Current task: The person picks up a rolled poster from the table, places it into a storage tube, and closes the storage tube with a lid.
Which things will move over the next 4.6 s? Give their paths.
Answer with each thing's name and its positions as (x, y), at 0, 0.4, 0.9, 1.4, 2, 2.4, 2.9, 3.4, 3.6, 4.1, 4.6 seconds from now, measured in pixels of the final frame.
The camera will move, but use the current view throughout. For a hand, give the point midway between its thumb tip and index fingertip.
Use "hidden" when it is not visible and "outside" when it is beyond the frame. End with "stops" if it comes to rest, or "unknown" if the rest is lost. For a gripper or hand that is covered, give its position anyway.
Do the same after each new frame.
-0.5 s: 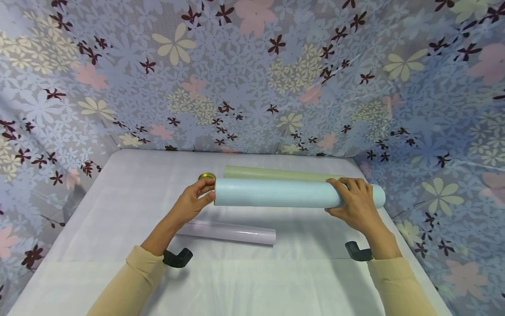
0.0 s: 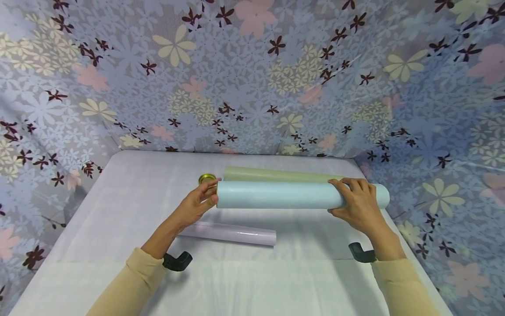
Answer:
light blue storage tube: (302, 195) (305, 198) (313, 217) (315, 239) (315, 260) (316, 265) stops
left hand: (227, 187) (232, 193) (240, 213) (240, 235) (244, 256) (245, 261) unknown
right hand: (335, 196) (338, 200) (346, 220) (348, 240) (346, 259) (346, 264) (345, 264) (344, 264) (343, 264) (343, 265) (342, 258)

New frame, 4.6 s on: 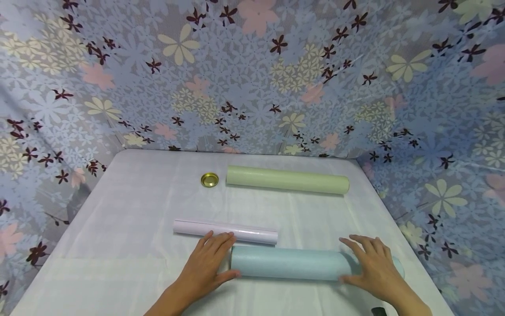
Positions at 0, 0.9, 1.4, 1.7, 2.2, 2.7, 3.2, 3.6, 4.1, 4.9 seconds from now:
left hand: (244, 255) (209, 204) (209, 207) (209, 212) (210, 216) (212, 220) (213, 221) (214, 225) stops
right hand: (344, 257) (345, 199) (335, 182) (329, 178) (324, 176) (318, 179) (318, 181) (319, 182) (318, 184) (315, 186)

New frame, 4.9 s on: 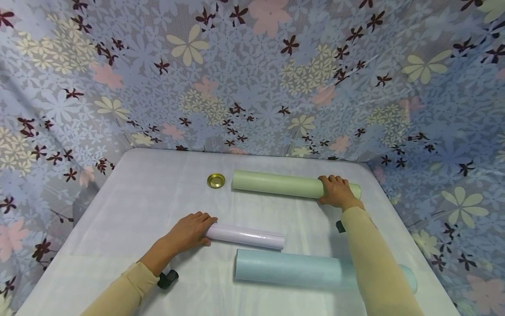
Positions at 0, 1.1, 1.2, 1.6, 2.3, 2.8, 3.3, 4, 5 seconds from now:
light green storage tube: (296, 186) (298, 186) (299, 184) (307, 180) (319, 175) (328, 180) (331, 187) (331, 191) (326, 192)
rolled lilac poster: (233, 234) (226, 230) (225, 229) (221, 224) (209, 209) (194, 197) (187, 192) (191, 189) (205, 189)
left hand: (221, 231) (214, 227) (212, 225) (208, 221) (195, 210) (177, 201) (170, 196) (173, 192) (187, 191)
right hand: (324, 190) (327, 189) (329, 188) (337, 184) (351, 181) (361, 185) (365, 191) (365, 194) (361, 194)

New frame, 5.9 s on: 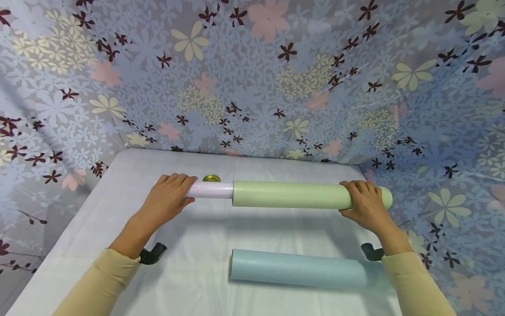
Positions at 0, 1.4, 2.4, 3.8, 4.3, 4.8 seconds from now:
rolled lilac poster: (215, 190) (219, 190) (221, 193) (218, 195) (219, 197) (219, 199)
left hand: (203, 190) (226, 192) (228, 194) (209, 190) (203, 194) (204, 197)

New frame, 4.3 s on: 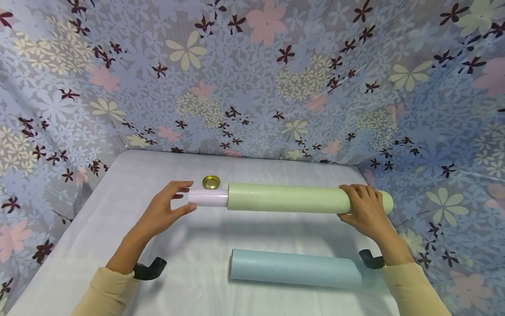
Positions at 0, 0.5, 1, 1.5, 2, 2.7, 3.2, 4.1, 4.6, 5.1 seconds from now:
left hand: (202, 195) (203, 198) (203, 198) (209, 199) (220, 198) (230, 198) (233, 199) (230, 196) (220, 181) (220, 174)

